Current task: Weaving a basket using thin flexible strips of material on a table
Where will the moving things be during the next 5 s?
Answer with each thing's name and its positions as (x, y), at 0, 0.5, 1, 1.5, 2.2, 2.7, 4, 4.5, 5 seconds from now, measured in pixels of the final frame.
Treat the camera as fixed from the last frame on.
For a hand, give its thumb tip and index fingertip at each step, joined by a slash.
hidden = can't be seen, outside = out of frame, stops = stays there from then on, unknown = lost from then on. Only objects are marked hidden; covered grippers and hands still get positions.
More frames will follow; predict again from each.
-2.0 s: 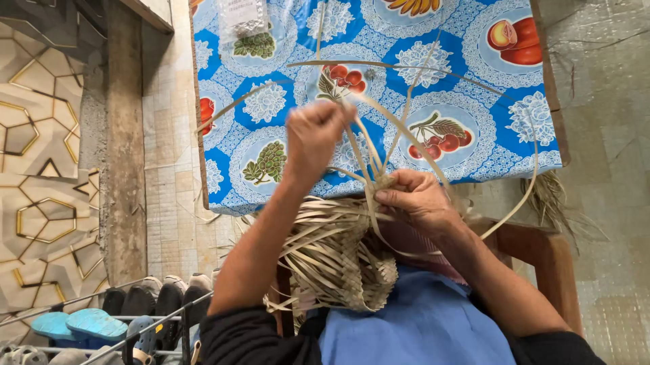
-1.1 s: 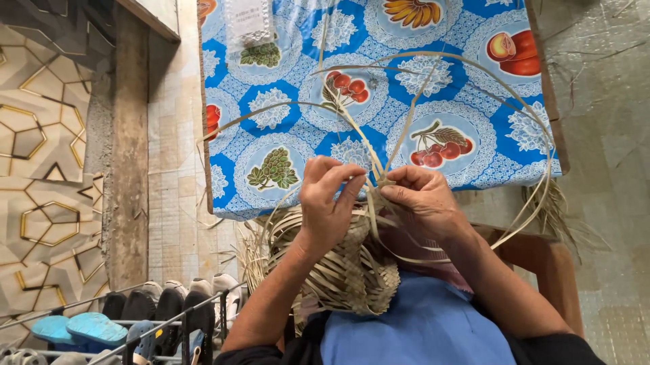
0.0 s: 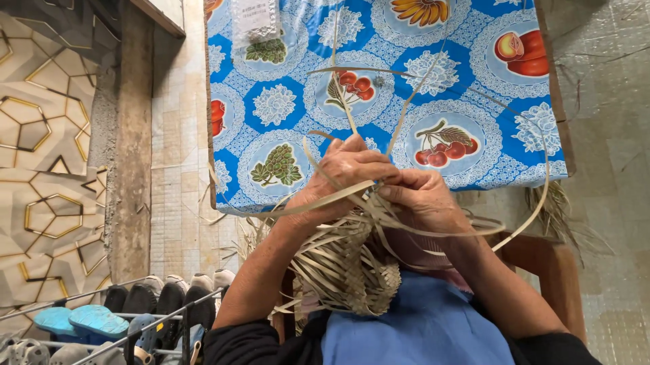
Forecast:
left hand: (397, 192)/(400, 174) (368, 170)/(363, 177) (372, 180)/(373, 180) (266, 173)/(255, 199) (367, 201)/(355, 184) (307, 194)/(312, 189) (369, 184)/(377, 187) (369, 191)/(372, 185) (369, 190)/(373, 182)
right hand: (368, 191)/(376, 187) (378, 178)/(384, 178) (376, 175)/(382, 175) (388, 170)/(397, 166) (385, 177)/(394, 175) (389, 179)/(397, 175) (375, 180)/(381, 178) (374, 182)/(381, 178) (380, 223)/(379, 224)

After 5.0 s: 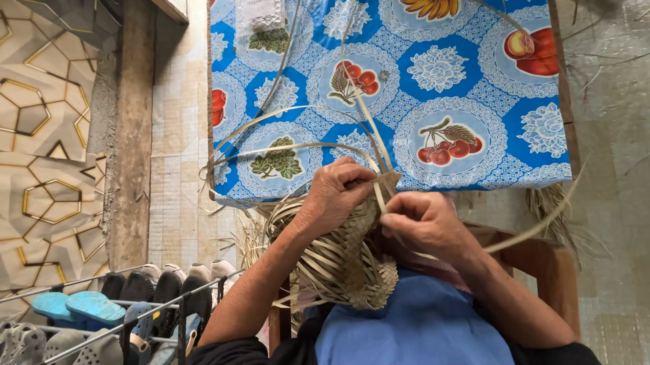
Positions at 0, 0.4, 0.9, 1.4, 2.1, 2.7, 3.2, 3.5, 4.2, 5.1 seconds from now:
left hand: (372, 187)/(376, 179) (374, 185)/(377, 182) (376, 186)/(381, 183) (380, 184)/(380, 184) (379, 182)/(374, 181) (381, 182)/(378, 185) (385, 183)/(382, 184) (385, 186)/(380, 190) (386, 182)/(382, 183) (382, 175)/(374, 186)
right hand: (382, 221)/(380, 223) (395, 175)/(382, 163) (378, 163)/(391, 178) (374, 175)/(373, 167) (391, 222)/(405, 217) (393, 207)/(404, 211) (397, 205)/(399, 201) (406, 179)/(398, 170) (393, 168)/(397, 152) (392, 171)/(402, 180)

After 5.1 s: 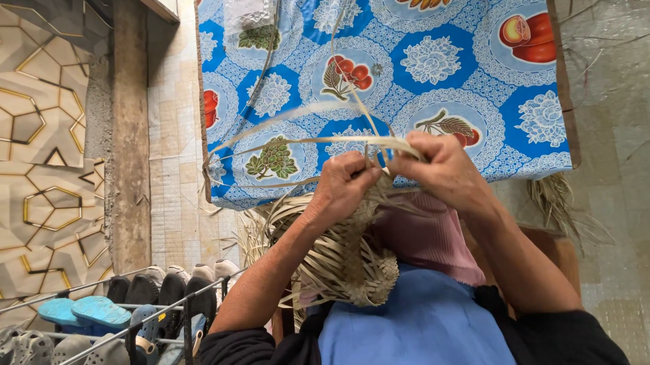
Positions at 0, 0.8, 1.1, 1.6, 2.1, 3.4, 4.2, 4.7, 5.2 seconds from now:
left hand: (377, 172)/(369, 183) (385, 168)/(367, 183) (386, 170)/(378, 179) (336, 40)/(339, 47) (362, 169)/(362, 170) (358, 172)/(357, 171) (362, 169)/(368, 167) (361, 170)/(360, 171) (364, 173)/(362, 172)
right hand: (386, 167)/(397, 176) (534, 340)/(518, 328) (391, 187)/(390, 164) (377, 192)/(382, 183) (371, 184)/(376, 175) (396, 201)/(382, 204) (384, 183)/(383, 181) (430, 191)/(445, 199) unknown

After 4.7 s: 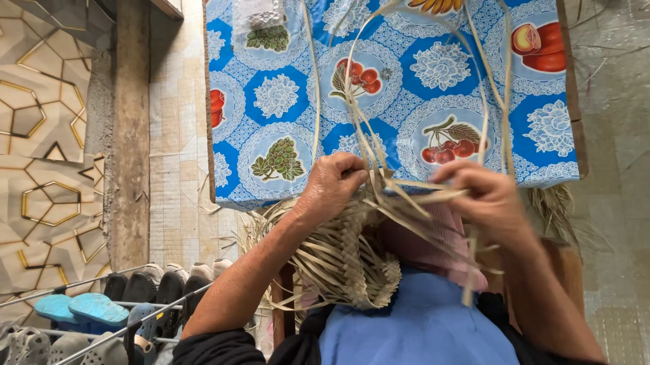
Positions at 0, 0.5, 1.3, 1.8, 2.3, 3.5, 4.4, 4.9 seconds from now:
left hand: (367, 176)/(367, 177) (371, 179)/(369, 177) (389, 183)/(377, 189) (395, 177)/(382, 184) (395, 163)/(386, 164) (420, 150)/(408, 153) (421, 183)/(419, 180) (397, 181)/(395, 178)

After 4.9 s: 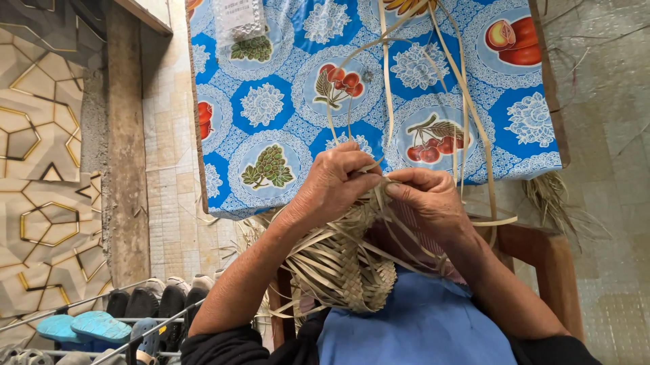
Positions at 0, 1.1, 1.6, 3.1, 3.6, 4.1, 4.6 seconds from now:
left hand: (380, 179)/(378, 176) (399, 184)/(388, 187) (376, 196)/(375, 191) (235, 142)/(206, 131) (365, 183)/(358, 192) (364, 180)/(351, 189) (360, 179)/(352, 188)
right hand: (381, 186)/(384, 176) (382, 178)/(387, 173) (389, 181)/(391, 176) (382, 176)/(384, 174) (371, 180)/(372, 180) (372, 178)/(369, 177) (382, 191)/(386, 192)

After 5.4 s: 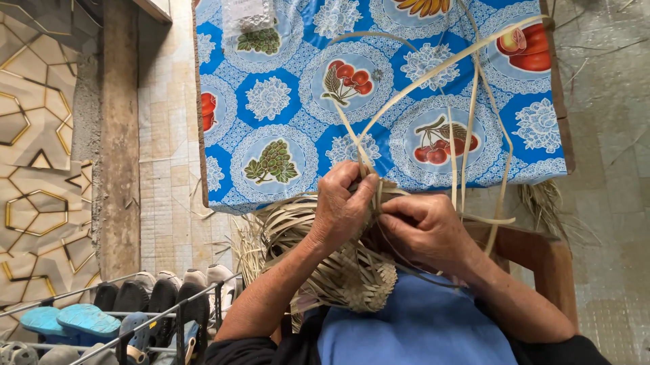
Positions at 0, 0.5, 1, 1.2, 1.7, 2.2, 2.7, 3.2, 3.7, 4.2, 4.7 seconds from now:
left hand: (374, 174)/(365, 188) (379, 180)/(369, 192) (378, 180)/(374, 186) (382, 178)/(367, 188) (367, 183)/(367, 183) (367, 187)/(367, 183) (370, 187)/(369, 185) (371, 189)/(369, 191) (368, 182)/(372, 181) (370, 178)/(370, 180) (375, 184)/(375, 180)
right hand: (379, 215)/(374, 214) (400, 171)/(388, 161) (461, 119)/(473, 92) (380, 196)/(370, 178) (379, 191)/(379, 172) (377, 183)/(376, 181) (377, 185)/(378, 184) (375, 184)/(376, 181) (376, 206)/(375, 198) (412, 205)/(403, 213) (379, 213)/(381, 210)

